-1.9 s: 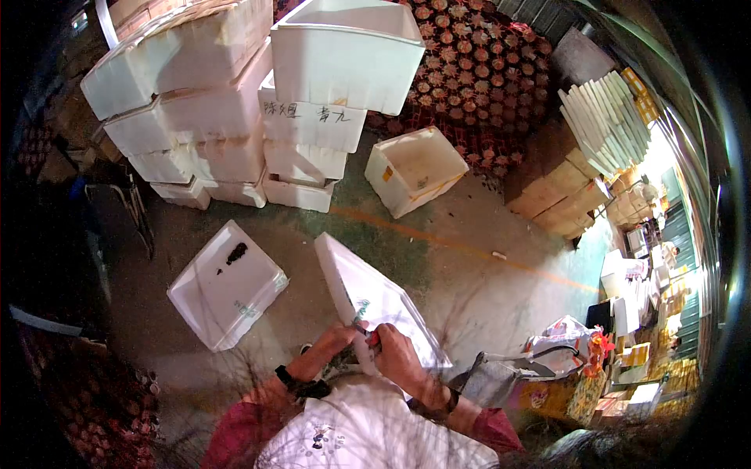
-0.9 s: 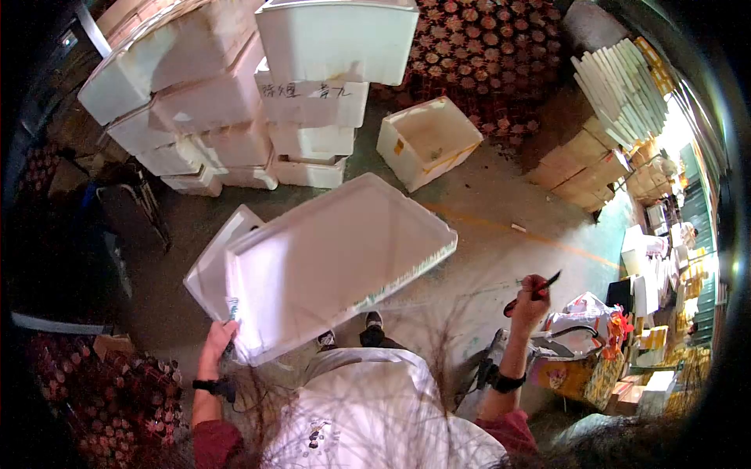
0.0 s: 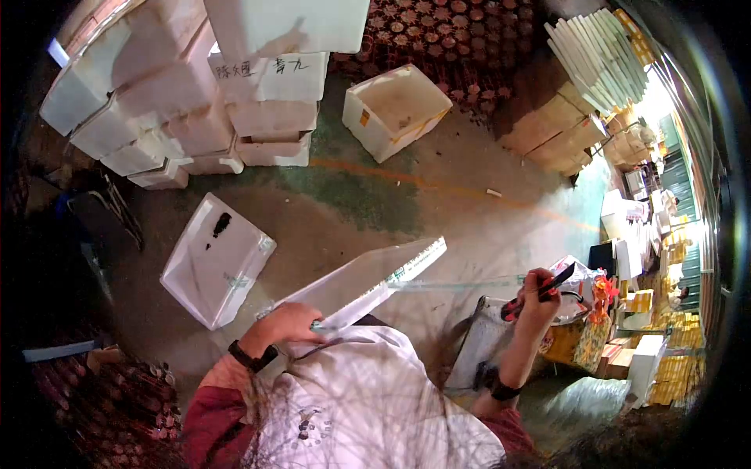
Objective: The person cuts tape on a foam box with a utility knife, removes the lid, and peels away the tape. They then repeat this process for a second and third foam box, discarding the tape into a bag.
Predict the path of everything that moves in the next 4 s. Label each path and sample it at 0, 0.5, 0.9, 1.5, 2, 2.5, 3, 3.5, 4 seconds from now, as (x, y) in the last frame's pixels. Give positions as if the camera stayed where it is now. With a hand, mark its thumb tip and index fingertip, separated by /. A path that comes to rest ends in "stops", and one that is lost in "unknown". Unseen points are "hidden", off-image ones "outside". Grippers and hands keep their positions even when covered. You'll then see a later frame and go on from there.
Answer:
white foam lid: (358, 285) (385, 273) (391, 292) (398, 292) (385, 273) (364, 274) (337, 306) (426, 297) (356, 276)
red and black utility knife: (539, 293) (551, 326) (560, 315) (561, 318) (433, 317) (375, 309) (392, 298) (391, 311) (502, 294)
clear tape with green print: (452, 284) (468, 309) (473, 307) (477, 305) (419, 289) (408, 291) (410, 289) (440, 295) (374, 275)
left hand: (327, 344)/(314, 325) (363, 333)/(353, 314) (360, 314)/(355, 311) (358, 310)/(353, 304) (357, 307)/(353, 312) (344, 320)/(345, 327) (285, 344)/(278, 351) (355, 319)/(348, 300) (324, 310)/(312, 293)
right hand: (530, 275)/(531, 276) (542, 313)/(547, 311) (561, 295)/(559, 298) (559, 300)/(558, 302) (419, 308)/(418, 304) (366, 319)/(367, 319) (379, 311)/(384, 314) (376, 316)/(378, 319) (489, 283)/(487, 285)

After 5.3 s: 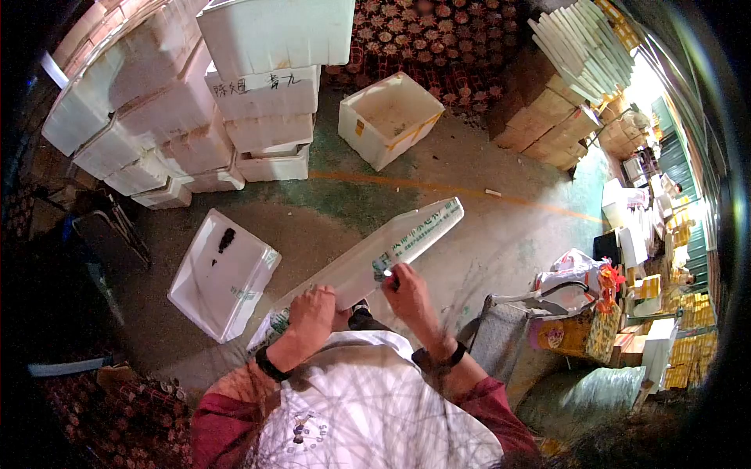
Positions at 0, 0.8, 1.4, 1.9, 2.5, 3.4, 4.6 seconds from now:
white foam lid: (361, 265) (332, 288) (330, 259) (386, 212) (412, 278) (409, 248) (388, 267)
red and black utility knife: (392, 279) (530, 253) (554, 276) (567, 277) (503, 304) (473, 373) (420, 409)
clear tape with green print: (390, 260) (479, 247) (502, 272) (498, 292) (477, 289) (480, 348) (416, 398)
left hand: (345, 311)/(327, 301) (282, 328)/(271, 313) (272, 317)/(260, 290) (367, 259)/(345, 231) (353, 320)/(345, 308) (330, 264)/(329, 268) (331, 288)/(343, 306)
right hand: (386, 280)/(392, 277) (528, 242)/(529, 240) (546, 265)/(553, 250) (539, 282)/(542, 277) (507, 288)/(506, 296) (485, 364)/(484, 366) (419, 400)/(421, 399)

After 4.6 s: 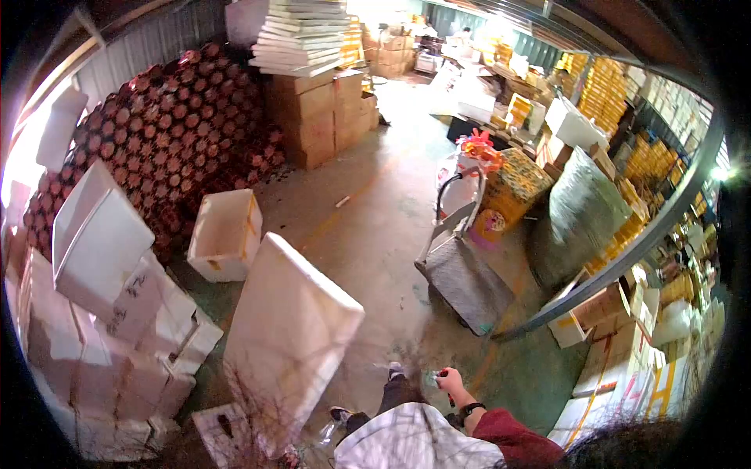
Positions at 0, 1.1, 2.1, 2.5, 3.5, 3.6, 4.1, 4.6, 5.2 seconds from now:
white foam lid: (285, 334) (349, 197) (387, 82) (401, 79) (422, 68) (420, 67) (427, 68) (435, 75) (439, 75)
red and black utility knife: (445, 381) (458, 225) (413, 109) (429, 98) (432, 83) (430, 82) (431, 85) (452, 92) (439, 89)
clear tape with green print: (432, 379) (448, 225) (404, 103) (421, 95) (425, 80) (426, 79) (427, 81) (450, 90) (438, 87)
left hand: (269, 381)/(290, 384) (329, 203)/(343, 211) (392, 97)/(403, 102) (396, 89)/(405, 94) (417, 75)/(424, 79) stops
right hand: (435, 377)/(437, 375) (455, 223)/(455, 225) (408, 107)/(411, 108) (422, 96)/(426, 97) (427, 82)/(431, 82) (426, 82)/(430, 80) (428, 85)/(432, 85) (449, 91)/(451, 92) (434, 88)/(438, 88)

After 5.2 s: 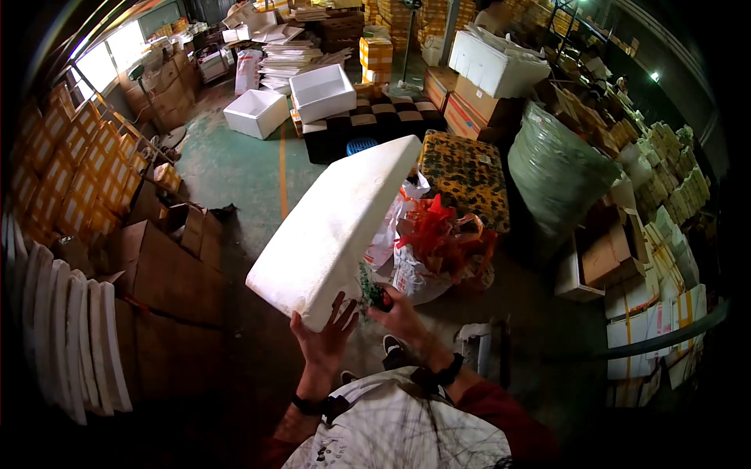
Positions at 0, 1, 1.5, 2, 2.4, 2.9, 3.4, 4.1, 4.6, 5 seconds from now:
white foam lid: (332, 231) (357, 228) (372, 228) (369, 234) (321, 237) (282, 231) (273, 233) (278, 235) (278, 242) (257, 282)
red and black utility knife: (383, 300) (380, 310) (384, 306) (428, 309) (456, 310) (495, 192) (454, 211) (461, 214) (472, 211) (461, 217)
clear tape with green print: (368, 288) (368, 303) (375, 294) (416, 294) (449, 287) (479, 186) (446, 218) (449, 218) (458, 213) (451, 213)
left hand: (294, 312)/(326, 291) (300, 313)/(338, 296) (307, 316)/(350, 302) (297, 314)/(336, 299) (268, 316)/(303, 300) (245, 316)/(256, 302) (260, 311)/(266, 301) (270, 309)/(278, 301) (266, 317)/(282, 307) (257, 365)/(265, 355)
right hand: (368, 309)/(373, 295) (366, 316)/(371, 322) (369, 312)/(369, 311) (416, 301)/(418, 304) (441, 299)/(453, 298) (485, 189)/(487, 188) (451, 215)/(459, 213) (459, 214)/(463, 214) (465, 210)/(468, 214) (452, 214)/(458, 222)

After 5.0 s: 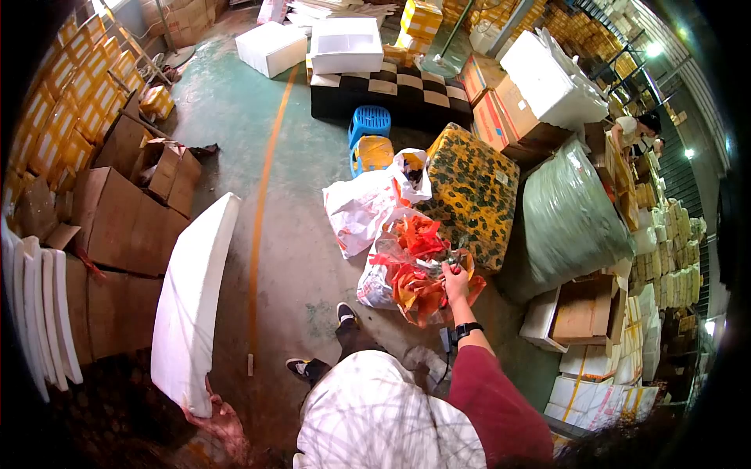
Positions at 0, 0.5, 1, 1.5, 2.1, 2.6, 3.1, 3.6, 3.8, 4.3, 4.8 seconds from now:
white foam lid: (191, 303) (182, 317) (193, 321) (177, 350) (188, 410) outside outside outside outside outside outside
red and black utility knife: (453, 269) (456, 262) (457, 267) (374, 337) (254, 412) (189, 443) outside outside outside outside outside
left hand: (183, 407)/(195, 384) (183, 416)/(193, 391) (186, 422)/(194, 400) (187, 450)/(188, 433) outside outside outside outside outside unknown
right hand: (445, 262)/(448, 273) (450, 262)/(449, 264) (449, 269)/(454, 267) (422, 271)/(426, 275) (239, 412)/(243, 411) (192, 450)/(198, 447) outside outside outside outside outside

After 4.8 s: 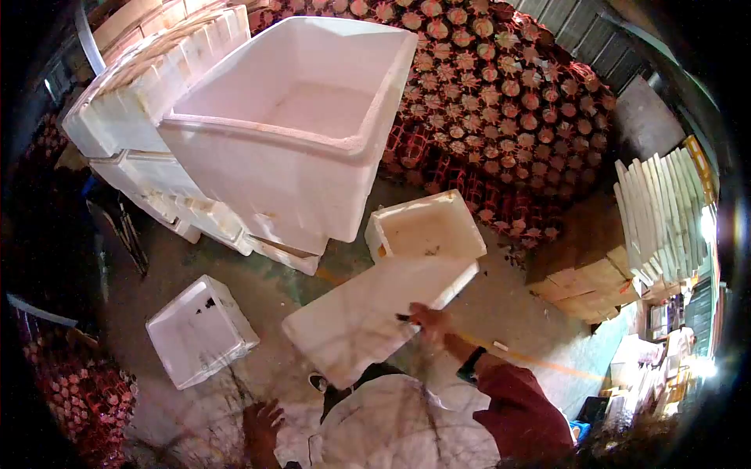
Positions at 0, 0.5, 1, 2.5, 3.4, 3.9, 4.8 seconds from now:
white foam lid: (375, 311) (416, 252) (426, 233) (418, 251) stops
red and black utility knife: (410, 319) (486, 247) (475, 247) hidden hidden (215, 352) (198, 366)
white foam box with black stain: (201, 332) (201, 332) (201, 332) (201, 332) (204, 335) (208, 344) (213, 355)
left hand: (246, 405)/(262, 399) (283, 394)/(297, 389) (306, 390)/(307, 386) (274, 398)/(281, 397) (197, 374)/(195, 372) (202, 371)/(202, 373) (202, 380)/(204, 380)
right hand: (417, 321)/(413, 311) (485, 254)/(488, 241) (469, 254)/(475, 243) (378, 345)/(378, 345) (271, 381)/(277, 380) (214, 361)/(217, 354) (198, 368)/(196, 364)

